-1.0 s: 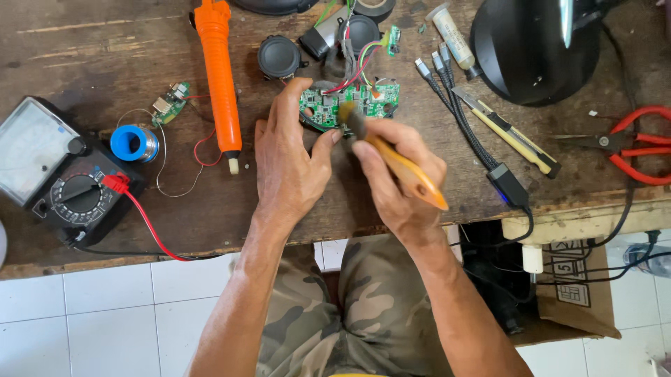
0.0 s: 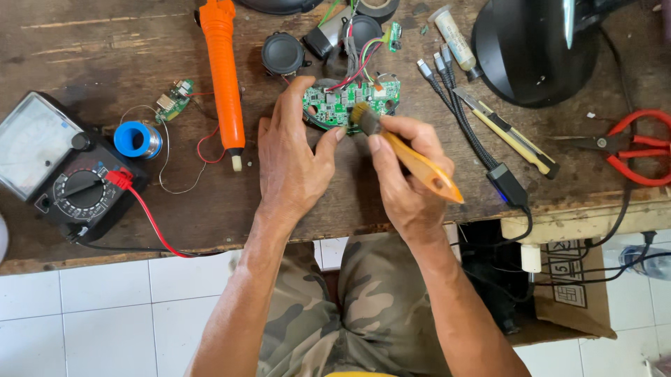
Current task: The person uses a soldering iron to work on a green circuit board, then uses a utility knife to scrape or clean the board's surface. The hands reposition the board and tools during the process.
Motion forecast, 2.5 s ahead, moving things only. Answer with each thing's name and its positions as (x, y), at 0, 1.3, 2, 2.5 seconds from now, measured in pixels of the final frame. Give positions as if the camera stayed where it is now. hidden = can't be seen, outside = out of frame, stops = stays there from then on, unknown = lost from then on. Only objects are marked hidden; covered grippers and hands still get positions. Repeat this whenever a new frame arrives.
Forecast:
orange-handled brush: (409, 156) (413, 153) (426, 155) (409, 151)

